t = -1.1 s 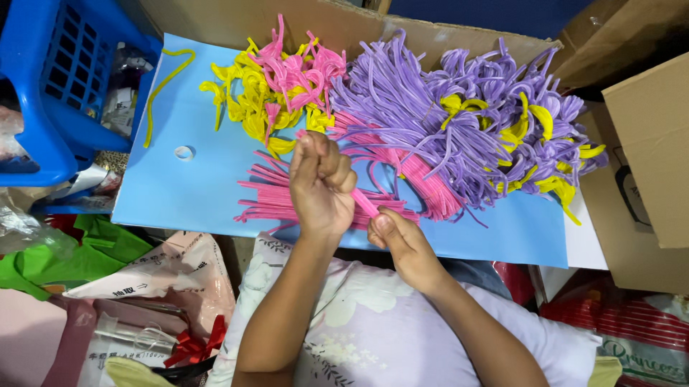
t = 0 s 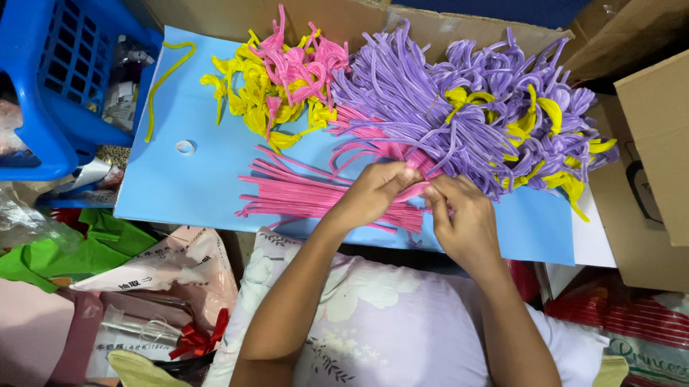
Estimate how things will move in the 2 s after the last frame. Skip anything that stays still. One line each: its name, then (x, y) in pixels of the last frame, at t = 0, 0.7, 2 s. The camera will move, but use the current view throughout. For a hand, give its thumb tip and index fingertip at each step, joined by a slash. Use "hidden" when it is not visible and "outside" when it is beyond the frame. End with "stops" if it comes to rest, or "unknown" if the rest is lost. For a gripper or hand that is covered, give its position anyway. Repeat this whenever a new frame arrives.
left hand: (411, 170)/(420, 184) (426, 187)/(422, 218) (408, 169)/(411, 196)
right hand: (427, 186)/(427, 202) (429, 192)/(428, 192) (404, 203)/(383, 201)

